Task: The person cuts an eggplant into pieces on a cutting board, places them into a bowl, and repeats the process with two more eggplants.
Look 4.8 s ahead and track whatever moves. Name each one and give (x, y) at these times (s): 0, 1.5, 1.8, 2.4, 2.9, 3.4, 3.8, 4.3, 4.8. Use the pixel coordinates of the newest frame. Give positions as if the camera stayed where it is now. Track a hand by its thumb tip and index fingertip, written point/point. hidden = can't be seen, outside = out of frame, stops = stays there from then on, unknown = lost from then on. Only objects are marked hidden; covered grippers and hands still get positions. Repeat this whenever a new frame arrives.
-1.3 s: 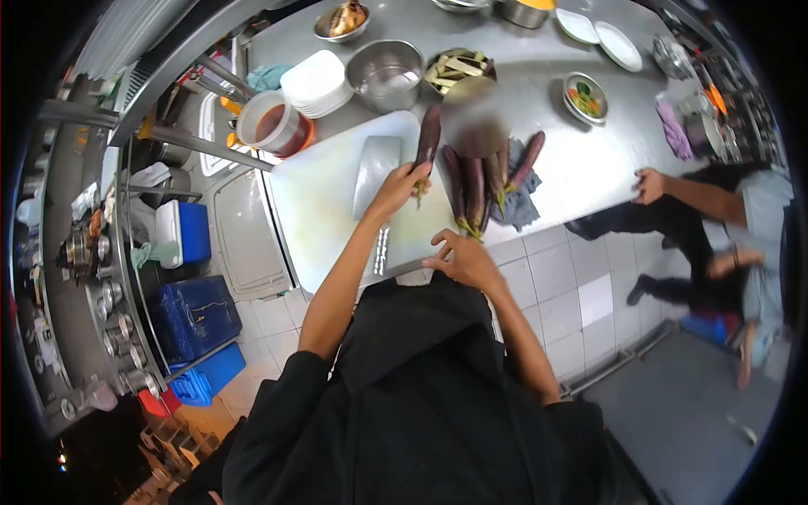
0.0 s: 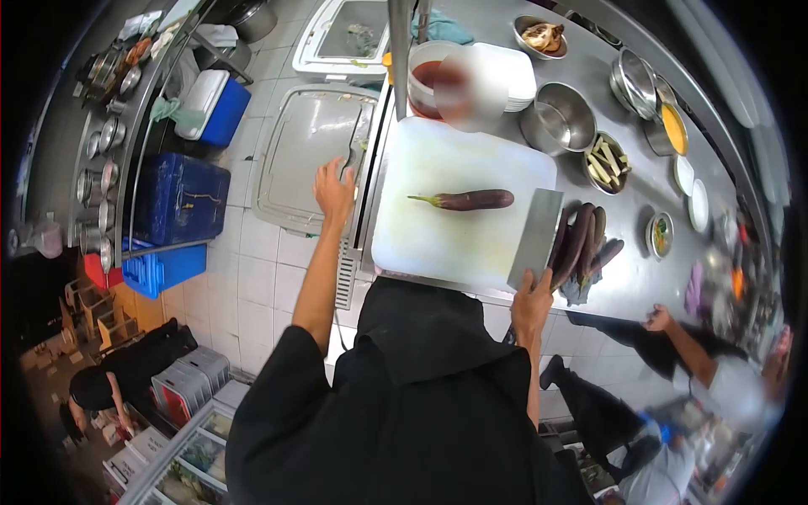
steel cleaver: (537, 237) (531, 244) (534, 247) (537, 246) (489, 216) (498, 200) (502, 204) (470, 216) (520, 270)
grey trash bin lid: (309, 154) (306, 151) (305, 147) (245, 135) stops
purple eggplant with green stem: (473, 199) (473, 199) (473, 199) (473, 199) (473, 199) (468, 197) (466, 198) (451, 201) (456, 198)
rounded eggplant end piece: hidden hidden hidden hidden hidden hidden hidden (501, 236) (506, 255)
left hand: (354, 165)/(342, 154) (349, 149)/(332, 126) (342, 149)/(329, 121) (236, 136)/(213, 124) (420, 206)/(421, 188) (414, 201)/(414, 196) stops
right hand: (529, 268)/(535, 267) (521, 277)/(537, 265) (524, 279)/(542, 267) (525, 279)/(546, 270) (483, 264)/(496, 250) (497, 251)/(509, 234) (492, 255)/(502, 243) (471, 266)/(479, 255) (507, 310)/(516, 306)

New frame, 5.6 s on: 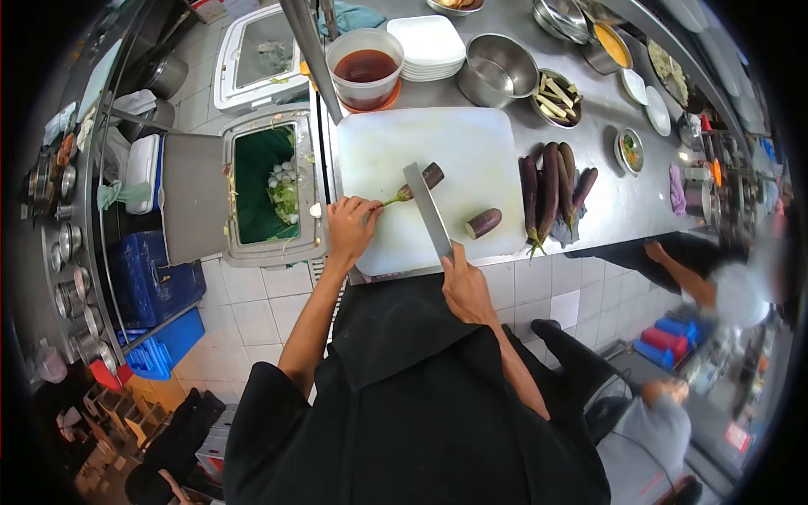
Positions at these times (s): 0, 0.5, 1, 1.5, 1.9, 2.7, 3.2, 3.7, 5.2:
steel cleaver: (428, 211) (418, 206) (467, 189) (483, 252) (487, 204) (459, 190) (450, 184) (451, 201) (461, 186)
purple eggplant with green stem: (425, 181) (434, 191) (440, 192) (410, 154) (436, 187) (440, 184) (439, 184) (428, 188) (444, 182)
left hand: (380, 205)/(378, 200) (373, 202)/(371, 200) (336, 176)/(323, 159) (395, 163)/(411, 142) (416, 190)/(434, 177) (431, 193)/(439, 184) (430, 194)/(440, 182) (421, 199)/(421, 194) (444, 179)/(444, 172)
right hand: (447, 258)/(450, 245) (440, 251)/(443, 234) (475, 243)/(485, 233) (513, 285)/(516, 273) (503, 242)/(509, 229) (473, 237)/(478, 228) (466, 242)/(470, 222) (465, 243)/(472, 235) (478, 232)/(484, 222)

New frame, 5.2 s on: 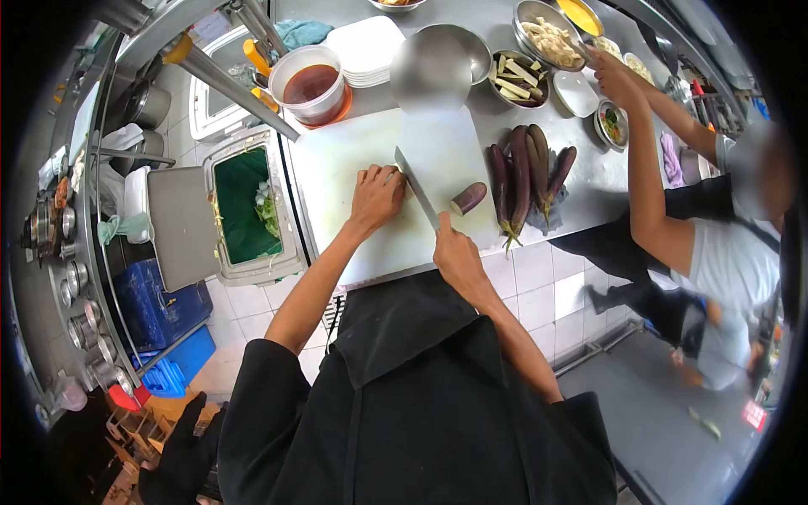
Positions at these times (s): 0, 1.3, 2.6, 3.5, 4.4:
steel cleaver: (417, 188) (506, 202) (454, 204) (439, 185) (433, 210)
purple eggplant with green stem: (399, 186) (364, 179) stops
rounded eggplant end piece: (468, 198) (472, 201) (454, 206) (443, 203) (433, 211)
left hand: (401, 182)/(400, 176) (433, 200)/(442, 185) (435, 202)/(438, 192) (421, 200)/(424, 192) (417, 205)/(415, 192)
right hand: (439, 232)/(444, 221) (516, 252)/(524, 240) (476, 261)/(478, 241) (453, 227)/(463, 213) (454, 257)/(460, 250)

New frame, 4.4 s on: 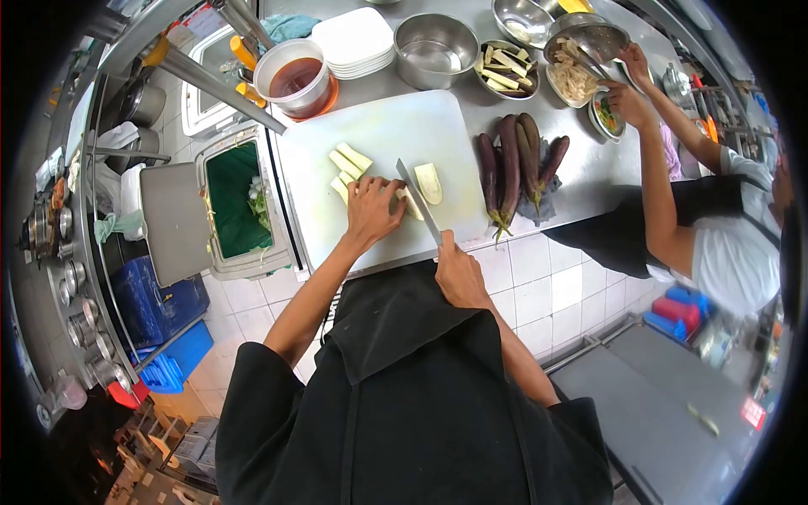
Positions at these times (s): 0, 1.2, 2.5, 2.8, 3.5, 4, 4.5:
steel cleaver: (418, 201) (414, 195) (430, 177) (450, 205) (433, 192) (465, 130) (475, 184)
purple eggplant with green stem: (348, 168) (348, 168) (348, 168) (364, 176) (414, 166) (455, 71) (434, 44)
rounded eggplant end piece: (412, 201) (409, 198) (424, 189) (414, 193) hidden hidden hidden
left hand: (402, 196)/(401, 182) (401, 186)/(400, 176) (418, 184)/(416, 171) (409, 171)/(406, 164) (440, 192)/(420, 154) (481, 73)/(461, 42) (393, 163)/(406, 132)
right hand: (439, 248)/(446, 241) (437, 244)/(440, 229) (448, 230)/(450, 212) (466, 246)/(474, 231) (426, 226)/(440, 211) (467, 156)/(471, 136) (475, 224)/(485, 203)

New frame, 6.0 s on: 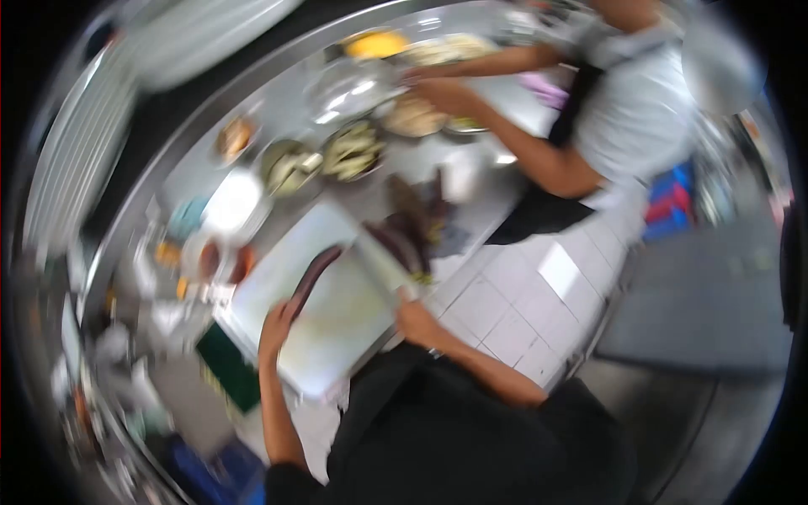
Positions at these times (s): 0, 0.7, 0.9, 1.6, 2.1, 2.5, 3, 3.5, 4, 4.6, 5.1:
steel cleaver: (376, 269) (373, 272) (372, 267) (330, 279) (307, 302) (308, 304) (305, 342) (304, 338) (334, 314) (328, 314) (317, 303)
short eggplant segment: hidden hidden hidden hidden hidden hidden (298, 326) (314, 329) (316, 325) (303, 316) (302, 313)
left hand: (294, 297)/(297, 308) (293, 315)/(286, 311) (290, 320)/(284, 314) (290, 318)/(283, 312) (285, 343)/(281, 340) (288, 346)/(284, 345) (296, 357)/(293, 356) (267, 370)/(262, 367) (312, 333)/(301, 319) (289, 335)/(285, 334) (307, 314)/(295, 308)
right hand: (399, 318)/(402, 283) (401, 315)/(400, 289) (395, 304)/(399, 287) (370, 299)/(359, 285) (348, 322)/(344, 312) (342, 319)/(337, 307) (345, 358)/(343, 350) (344, 355)/(340, 345) (367, 339)/(369, 323) (362, 337)/(363, 322) (353, 321)/(352, 306)

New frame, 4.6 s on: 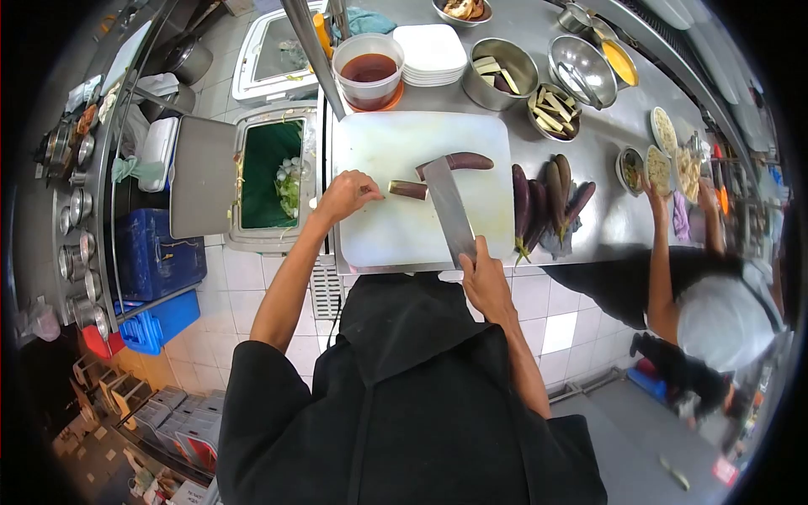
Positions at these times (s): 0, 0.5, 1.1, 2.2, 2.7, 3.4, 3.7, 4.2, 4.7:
steel cleaver: (449, 210) (450, 192) (429, 199) (432, 215) (412, 202) (442, 206) (433, 200) (435, 205) (495, 220)
left hand: (379, 194)/(376, 190) (424, 192)/(418, 178) (404, 197)/(408, 189) (400, 200)/(402, 194) (398, 203)/(399, 193) (405, 196)/(404, 191) (414, 192)/(415, 187) (413, 191)/(411, 186) (430, 170)/(423, 151)
right hand: (463, 255)/(473, 243) (469, 236)/(478, 223) (452, 240)/(458, 229) (452, 255)/(459, 244) (441, 250)/(440, 236) (464, 251)/(470, 241) (463, 246)/(461, 232) (464, 249)/(463, 231) (502, 261)/(514, 252)

